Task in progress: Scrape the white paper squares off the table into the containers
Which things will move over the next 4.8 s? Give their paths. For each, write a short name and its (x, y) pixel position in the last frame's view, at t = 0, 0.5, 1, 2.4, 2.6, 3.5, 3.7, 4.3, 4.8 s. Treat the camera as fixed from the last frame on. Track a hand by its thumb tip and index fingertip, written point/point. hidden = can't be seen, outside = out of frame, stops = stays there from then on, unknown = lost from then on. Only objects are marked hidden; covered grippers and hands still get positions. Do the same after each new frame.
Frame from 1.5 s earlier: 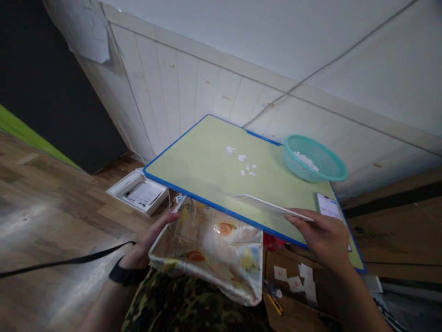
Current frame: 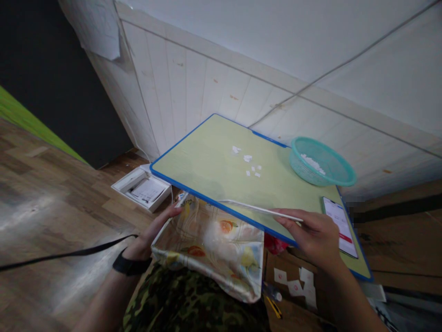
white slotted plastic scraper: (262, 210) (251, 196) (260, 201) (283, 182) (284, 179) (299, 186) (296, 204) (295, 231) (296, 188)
fruit-print fabric-lined basket: (211, 246) (208, 243) (211, 246) (210, 247) (212, 248) (222, 253) (224, 252) (229, 253) (229, 252)
right hand: (281, 217)/(272, 215) (269, 204)/(261, 202) (279, 211)/(273, 208) (301, 193)/(302, 187) (302, 185)/(300, 181) (320, 197)/(316, 193) (316, 217)/(312, 213) (320, 246)/(313, 240) (314, 202)/(311, 197)

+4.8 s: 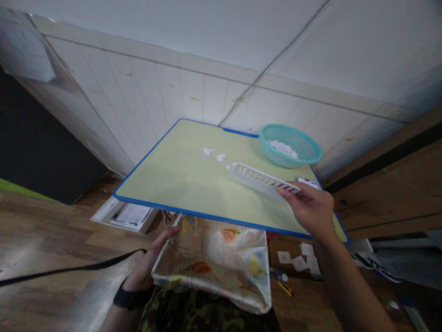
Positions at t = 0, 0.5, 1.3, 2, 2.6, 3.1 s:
white slotted plastic scraper: (264, 181) (250, 162) (264, 175) (273, 173) (253, 169) (245, 164)
left hand: (182, 227)/(189, 220) (183, 227)/(187, 219) (180, 225)/(183, 216) (178, 226)/(183, 218) (179, 228)/(185, 220) (175, 226)/(180, 219)
right hand: (281, 191)/(279, 186) (266, 167)/(263, 164) (279, 181)/(277, 178) (289, 178)/(288, 174) (268, 175)/(266, 171) (258, 170)/(255, 167)

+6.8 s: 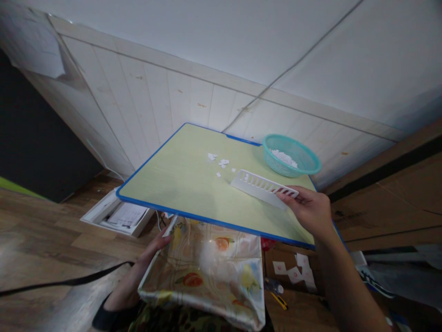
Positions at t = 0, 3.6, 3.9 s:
white slotted plastic scraper: (263, 188) (250, 173) (249, 182)
right hand: (281, 194)/(279, 190) (263, 179)/(261, 175) (265, 188)/(263, 184)

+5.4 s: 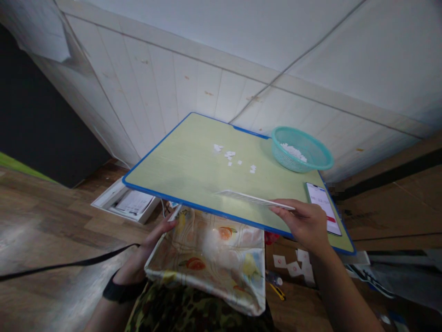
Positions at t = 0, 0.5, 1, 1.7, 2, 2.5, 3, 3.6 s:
white slotted plastic scraper: (257, 199) (260, 209) (261, 194) (263, 220) (268, 211) (243, 175) (260, 189) (280, 208)
right hand: (274, 207)/(269, 205) (278, 218)/(271, 216) (276, 203)/(273, 200) (284, 228)/(278, 224) (283, 219)/(280, 214) (260, 183)/(256, 180) (278, 198)/(275, 195) (297, 219)/(291, 215)

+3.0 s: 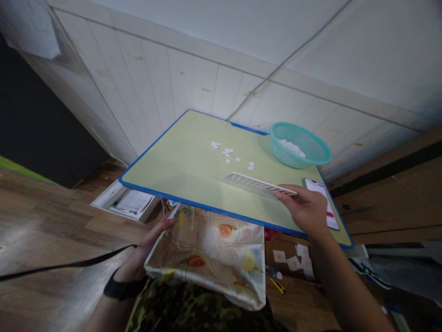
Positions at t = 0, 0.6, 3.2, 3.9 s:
white slotted plastic scraper: (258, 185) (278, 203) (285, 179) (265, 169)
right hand: (276, 194)/(273, 191) (295, 214)/(289, 210) (299, 194)/(300, 189) (282, 177)/(278, 173)

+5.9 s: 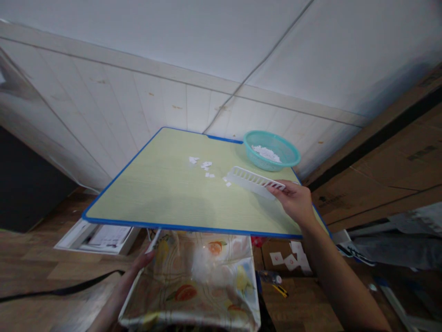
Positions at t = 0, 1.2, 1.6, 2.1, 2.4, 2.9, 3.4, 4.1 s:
white slotted plastic scraper: (256, 182) (237, 166) (235, 162) (234, 162) (241, 161) (238, 168) (233, 165) (230, 168)
left hand: (161, 260)/(163, 244) (152, 250)/(159, 241) (155, 251)/(159, 238) (160, 270)/(164, 256) (169, 271)/(172, 251) (165, 270)/(169, 252) stops
right hand: (271, 188)/(269, 184) (251, 170)/(249, 167) (248, 162)/(247, 160) (250, 160)/(251, 163) (254, 159)/(256, 163) (251, 163)/(253, 166) (247, 164)/(246, 164) (244, 167)/(241, 165)

